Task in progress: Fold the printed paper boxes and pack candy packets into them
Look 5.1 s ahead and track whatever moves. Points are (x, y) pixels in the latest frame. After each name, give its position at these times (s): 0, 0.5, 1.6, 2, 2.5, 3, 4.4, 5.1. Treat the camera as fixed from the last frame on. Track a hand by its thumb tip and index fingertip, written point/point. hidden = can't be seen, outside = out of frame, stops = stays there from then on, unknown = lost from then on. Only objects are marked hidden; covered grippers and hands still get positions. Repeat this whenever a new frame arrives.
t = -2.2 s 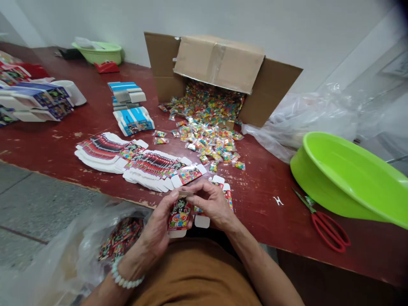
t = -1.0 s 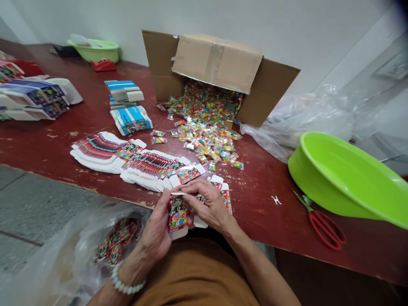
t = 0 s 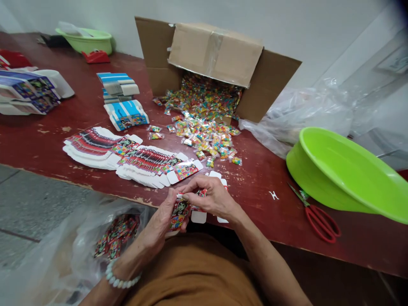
printed paper box: (179, 213) (177, 225) (157, 230) (163, 224) (162, 226) (160, 229) (161, 223) (160, 212)
small candy packet: (237, 161) (237, 161) (174, 209) (169, 201) hidden hidden hidden hidden
left hand: (176, 188)/(195, 197) (179, 193)/(190, 193) (166, 234)/(170, 221) (175, 224)/(176, 209) (161, 199)/(176, 189) (160, 195)/(178, 192) (162, 198)/(172, 185) (158, 186)/(176, 179)
right hand: (183, 196)/(180, 198) (187, 206)/(175, 203) (178, 207)/(176, 195) (174, 196)/(177, 191) (171, 205)/(173, 188) (165, 216)/(160, 213) (155, 244)/(158, 203) (154, 232)/(156, 192)

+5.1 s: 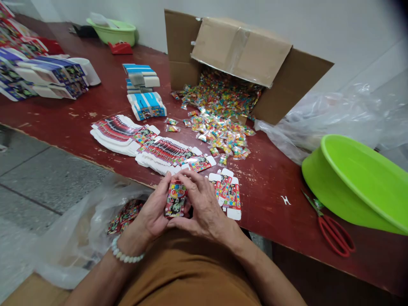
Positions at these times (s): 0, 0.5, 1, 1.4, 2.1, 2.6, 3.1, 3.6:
printed paper box: (175, 199) (178, 198) (116, 200) hidden hidden hidden hidden hidden
printed paper box: (215, 184) (215, 184) (215, 184) (215, 183) (198, 191) (206, 195) (200, 204) (196, 207)
left hand: (174, 174)/(190, 170) (175, 176)/(192, 171) (130, 187)/(119, 182) (185, 199)/(190, 211) (210, 205)/(207, 203) (203, 193)/(186, 173) (199, 188)/(193, 187) (194, 180)/(205, 186)
right hand: (170, 216)/(174, 179) (176, 214)/(173, 178) (194, 223)/(202, 178) (213, 200)/(208, 199) (213, 193)/(219, 171) (207, 183)/(209, 171) (202, 186)/(202, 179) (199, 187)/(197, 189)

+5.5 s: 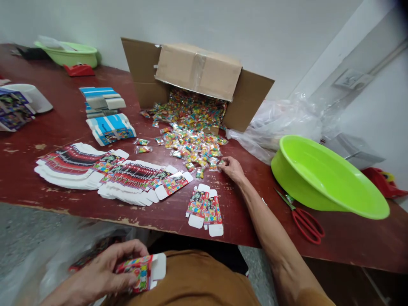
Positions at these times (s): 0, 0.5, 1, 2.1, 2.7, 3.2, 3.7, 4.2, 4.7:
printed paper box: hidden (164, 232) (162, 235) (156, 248) (144, 250) hidden hidden hidden hidden
printed paper box: (198, 205) (198, 205) (198, 205) (198, 205) (198, 205) (195, 208) (164, 222) (163, 234) (164, 228)
small candy packet: (222, 164) (170, 214) hidden hidden hidden hidden hidden hidden hidden
right hand: (219, 163)/(221, 159) (175, 208)/(182, 201) (169, 225)/(167, 232) (157, 225)/(162, 228) (141, 273)/(135, 220) (186, 238)/(184, 215) (154, 289)/(151, 262) (172, 229)/(183, 191) (168, 221)/(173, 204)

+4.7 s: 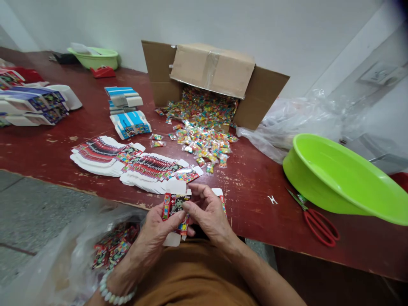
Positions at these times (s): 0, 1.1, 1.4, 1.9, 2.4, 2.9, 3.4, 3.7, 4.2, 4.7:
printed paper box: (176, 213) (180, 218) (180, 218) (183, 217) (183, 223) (180, 219) (149, 249) (141, 251) (161, 230) (165, 232)
small candy packet: (210, 169) (210, 169) (210, 169) (210, 169) (210, 169) (209, 172) (205, 193) (165, 231) hidden hidden
left hand: (191, 212)/(189, 207) (183, 206)/(174, 191) (182, 196)/(193, 210) (185, 197)/(194, 192) (184, 201)/(190, 192) (185, 209)/(189, 197) (148, 248)/(149, 230) (149, 260)/(155, 248) (175, 238)/(180, 216) (171, 205)/(184, 211)
right hand: (182, 204)/(185, 191) (188, 198)/(188, 199) (186, 200)/(183, 202) (189, 200)/(190, 207) (183, 214)/(181, 211) (205, 177)/(207, 166) (205, 191)/(205, 182) (167, 225)/(169, 220) (168, 216)/(170, 221) (172, 216)/(170, 216)

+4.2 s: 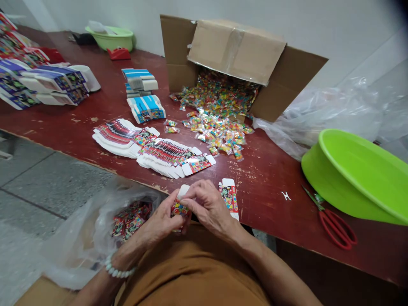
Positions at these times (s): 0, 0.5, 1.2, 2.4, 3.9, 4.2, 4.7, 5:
printed paper box: (181, 209) (184, 213) (180, 216) (135, 201) hidden hidden hidden hidden
printed paper box: (229, 198) (229, 198) (229, 198) (229, 199) (206, 191) (202, 193) (200, 211) (196, 210)
left hand: (189, 219)/(193, 199) (187, 188)/(198, 195) (182, 186)/(197, 192) (142, 191)/(132, 185) (213, 201)/(199, 183) (208, 201)/(192, 176) (203, 195)/(196, 195) (196, 187)/(205, 200)
right hand: (184, 198)/(185, 203) (188, 199)/(185, 198) (184, 201)/(185, 203) (229, 223)/(221, 199) (211, 183)/(206, 188) (208, 187)/(207, 177) (204, 192)/(203, 187) (202, 192)/(200, 193)

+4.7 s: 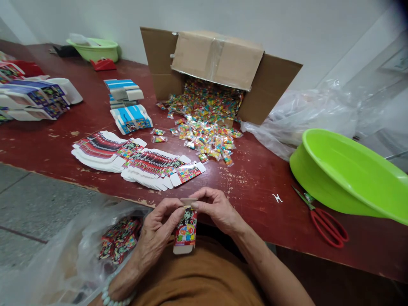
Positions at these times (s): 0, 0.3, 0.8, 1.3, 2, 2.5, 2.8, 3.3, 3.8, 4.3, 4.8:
printed paper box: (186, 228) (181, 227) (178, 216) (180, 219) (179, 219) (180, 222) (180, 223) (182, 224) (147, 245) (180, 226) (176, 224)
small candy packet: (228, 161) (228, 161) (228, 161) (228, 161) (228, 161) (228, 161) (228, 161) (228, 161) (228, 173) (183, 211) (183, 209)
left hand: (189, 209)/(183, 209) (181, 201)/(193, 212) (176, 195)/(192, 197) (178, 197)/(187, 190) (173, 195)/(190, 192) (180, 197)/(193, 220) (181, 197)/(189, 224) (185, 209)/(189, 197) (156, 247)/(158, 243) (188, 230)/(191, 206) (175, 199)/(184, 187)
right hand: (190, 205)/(191, 199) (188, 205)/(187, 206) (185, 206)/(193, 192) (183, 202)/(186, 191) (183, 201)/(187, 203) (186, 203)/(182, 201) (185, 203)/(182, 205) (202, 180)/(197, 170) (233, 169)/(229, 169) (183, 199)/(182, 198) (186, 205)/(185, 188)

